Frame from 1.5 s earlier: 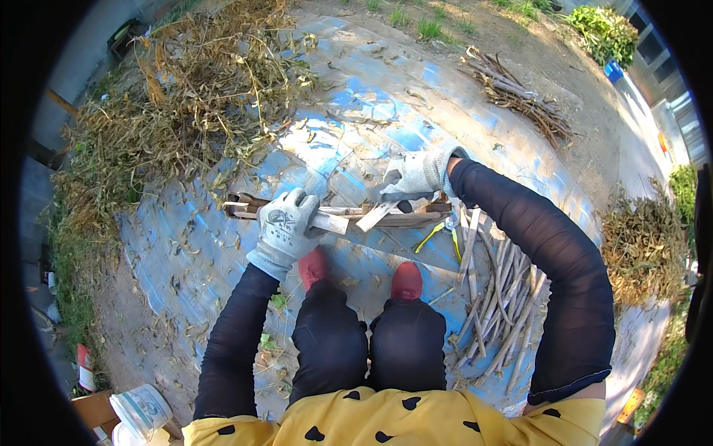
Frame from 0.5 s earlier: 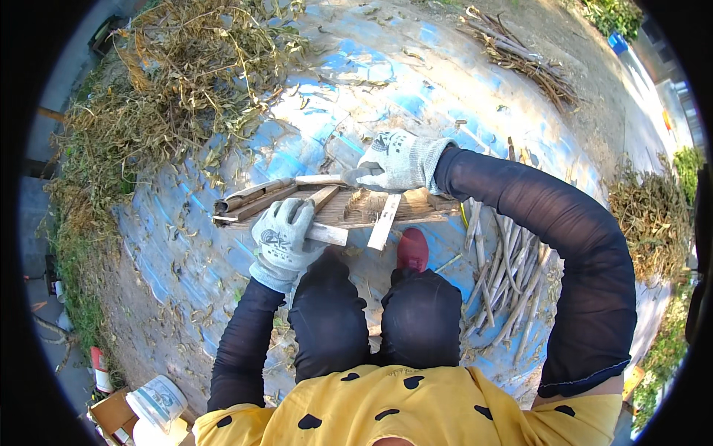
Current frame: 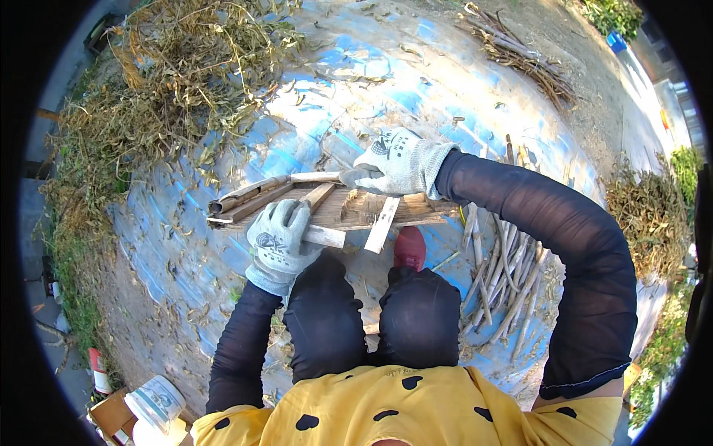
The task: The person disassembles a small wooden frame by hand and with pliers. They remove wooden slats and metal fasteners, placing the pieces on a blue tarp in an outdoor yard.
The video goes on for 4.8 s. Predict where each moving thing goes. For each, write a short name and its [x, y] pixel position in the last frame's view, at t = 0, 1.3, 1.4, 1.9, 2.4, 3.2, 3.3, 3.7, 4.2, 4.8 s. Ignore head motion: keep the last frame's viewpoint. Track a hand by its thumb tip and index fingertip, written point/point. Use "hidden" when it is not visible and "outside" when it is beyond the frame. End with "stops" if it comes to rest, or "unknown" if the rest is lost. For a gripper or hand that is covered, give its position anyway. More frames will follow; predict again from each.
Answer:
slatted bamboo panel: [340, 209] [354, 191] [355, 191] [362, 180] [352, 182] [341, 170] [340, 166] [331, 153] [329, 148] [331, 199]
round bamboo rail: [317, 177] [361, 173] [364, 172] [358, 169] hidden hidden hidden hidden hidden [343, 168]
split bamboo rail: [251, 192] [245, 180] [246, 178] [249, 172] hidden hidden hidden hidden hidden [249, 185]
left hand: [316, 243]/[309, 203] [314, 217]/[303, 183] [314, 218]/[303, 184] [319, 204]/[305, 173] [312, 186]/[301, 163] [318, 161]/[307, 135] [316, 149]/[306, 128] [213, 108]/[211, 91] [266, 160]/[246, 147] [261, 214]/[256, 202]
right hand: [355, 184]/[363, 171] [446, 123]/[416, 151] [452, 120]/[417, 146] [469, 124]/[434, 135] [403, 137]/[404, 105] [379, 157]/[380, 115] [381, 153]/[383, 114] [392, 129]/[392, 94] [393, 126]/[389, 93] [411, 222]/[395, 180]

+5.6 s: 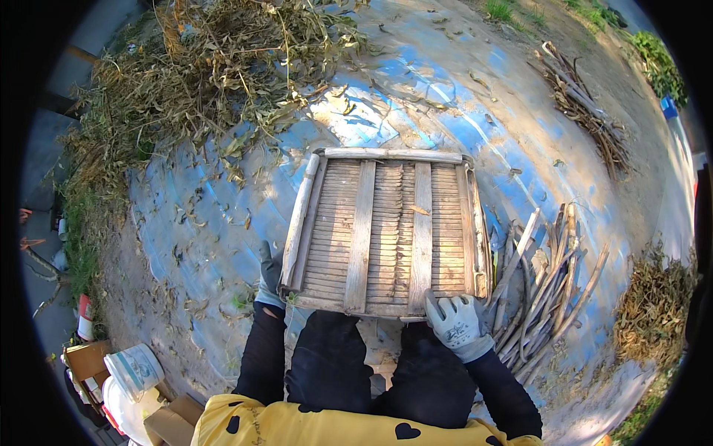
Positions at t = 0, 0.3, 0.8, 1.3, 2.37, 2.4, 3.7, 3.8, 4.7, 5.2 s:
slatted bamboo panel: [387, 234] [387, 234] [390, 159] [410, 153] [399, 179] stops
round bamboo rail: [392, 155] [392, 155] [336, 97] [347, 127] [314, 165] [314, 163] [250, 195] [251, 195] [373, 164] [593, 282]
split bamboo rail: [299, 217] [303, 215] [346, 208] [382, 214] [369, 265] [368, 263] [449, 216] [448, 221] [410, 172] [591, 278]
left hand: [265, 243]/[297, 238] [304, 237]/[307, 229] [364, 236]/[364, 228] [327, 186]/[317, 170] [300, 215]/[312, 222] [298, 221]/[310, 227] [269, 210]/[250, 191] [256, 209]/[229, 187] [368, 195]/[365, 183] [386, 259]/[388, 240]
right hand: [434, 316]/[429, 295] [431, 317]/[423, 296] [491, 210]/[487, 175] [414, 234]/[409, 216] [397, 277]/[390, 255] [398, 277]/[390, 255] [462, 271]/[477, 256] [459, 276]/[478, 259] [388, 239]/[410, 207] [543, 318]/[571, 312]

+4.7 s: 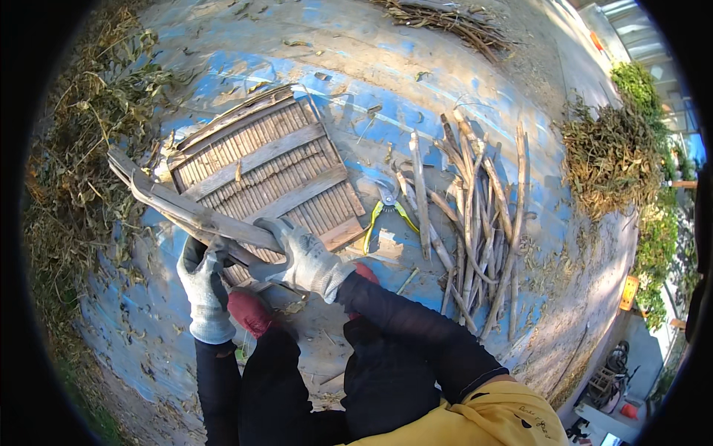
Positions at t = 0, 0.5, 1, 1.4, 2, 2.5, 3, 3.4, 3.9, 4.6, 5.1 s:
slatted bamboo panel: [264, 178] [264, 178] [264, 178] [268, 190] [269, 187] [264, 174] [198, 178] [196, 187] [256, 172] [249, 199] [249, 199]
round bamboo rail: [184, 221] [520, 186] [498, 221] stops
split bamboo rail: [206, 214] [513, 185] [490, 217] stops
left hand: [214, 242]/[211, 228] [289, 276]/[281, 257] [276, 287]/[269, 261] [280, 292]/[267, 265] [280, 294]/[267, 266] [276, 288]/[259, 262] [240, 210]/[196, 190] [236, 222]/[195, 203] [246, 202]/[227, 185] [270, 284]/[261, 268] [292, 291]/[288, 277]
right hand: [260, 270]/[267, 223] [488, 242]/[517, 220] [407, 236]/[414, 214] [371, 236]/[380, 203] [362, 222]/[358, 220] [358, 230]/[361, 213] [291, 270]/[317, 205] [298, 280]/[310, 219] [355, 206]/[355, 199] [370, 236]/[384, 220] [399, 226]/[410, 205]

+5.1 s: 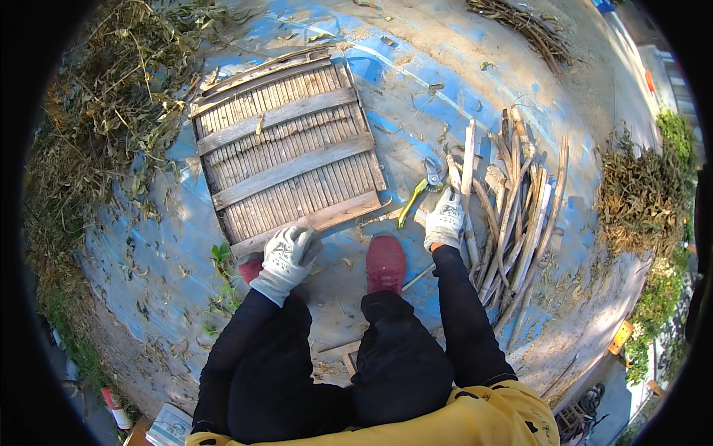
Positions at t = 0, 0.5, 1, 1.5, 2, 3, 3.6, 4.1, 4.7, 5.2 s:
slatted bamboo panel: [287, 151] [287, 151] [287, 151] [287, 151] [287, 151] [283, 146] [285, 140] [244, 78] [326, 94] [344, 125]
yellow-handled pliers: [429, 185] [418, 190] [311, 209] [308, 207] [306, 204] [355, 229] [374, 221] [362, 201] [329, 197] [352, 243]
left hand: [314, 252]/[314, 237] [339, 256]/[338, 242] [315, 232]/[323, 243] [302, 220]/[308, 228] [297, 223]/[302, 229] [242, 205]/[240, 209] [220, 214]/[218, 216] [144, 183]/[127, 149] [216, 202]/[198, 175] [258, 227]/[235, 210]
right hand: [432, 206]/[448, 188] [429, 212]/[438, 204] [330, 225]/[334, 219] [321, 218]/[322, 223] [310, 219]/[314, 227] [347, 204]/[345, 208] [358, 210]/[368, 196] [344, 220]/[345, 190] [314, 241]/[324, 175] [342, 271]/[339, 233]

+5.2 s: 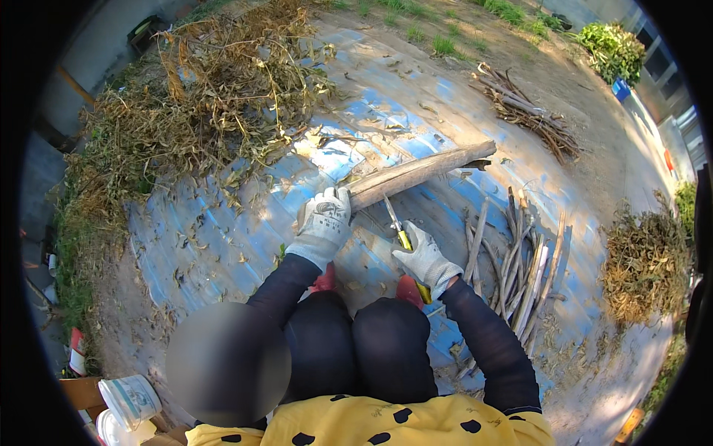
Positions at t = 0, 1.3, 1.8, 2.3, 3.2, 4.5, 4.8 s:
slatted bamboo panel: [410, 178] [406, 190] [409, 188] [415, 172] [383, 155] [380, 159] [408, 194]
yellow-handled pliers: [403, 237] [427, 245] [431, 244] [446, 245] [422, 266] [461, 189] [462, 224]
left hand: [350, 214]/[341, 197] [348, 234]/[345, 217] [358, 236]/[351, 219] [348, 217]/[344, 201] [317, 157]/[317, 144] [310, 170]/[305, 161] [331, 233]/[330, 212]
right hand: [395, 248]/[398, 227] [414, 261]/[413, 243] [423, 257]/[420, 240] [438, 260]/[434, 245] [424, 267]/[403, 265] [448, 218]/[467, 207] [452, 241]/[472, 226]

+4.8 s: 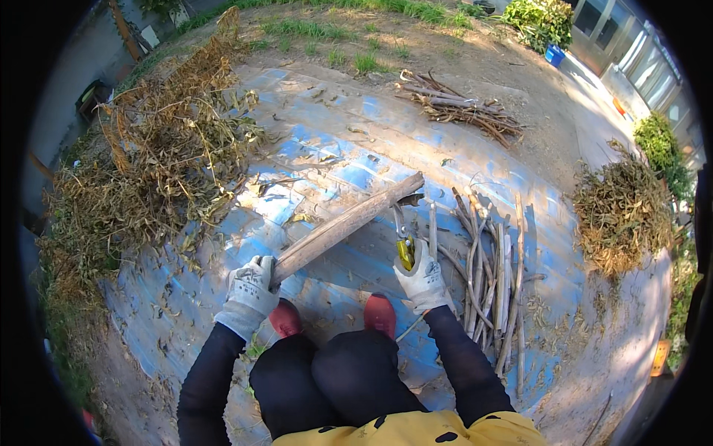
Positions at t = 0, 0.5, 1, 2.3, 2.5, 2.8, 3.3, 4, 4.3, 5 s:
slatted bamboo panel: [343, 226] [356, 250] [355, 250] [349, 250] [326, 241] [326, 241] [318, 234] [323, 232] [316, 229] [332, 261]
yellow-handled pliers: [403, 242] [409, 268] [405, 280] [409, 290] [406, 290] [409, 285] [395, 262] [387, 278] [383, 285] [403, 289]
left hand: [275, 284]/[269, 264] [302, 320]/[301, 282] [323, 325]/[324, 280] [274, 255]/[273, 263] [264, 240]/[262, 253] [264, 237]/[264, 246] [260, 244]/[257, 238] [265, 269]/[255, 256] [270, 271]/[261, 258] [290, 306]/[276, 288]
right hand: [397, 261]/[414, 242] [396, 274]/[411, 261] [395, 280]/[391, 266] [409, 273]/[399, 274] [396, 285]/[397, 290] [415, 298]/[421, 279] [407, 260]/[407, 251] [386, 265]/[388, 261] [393, 291]/[397, 280] [419, 305]/[409, 274]

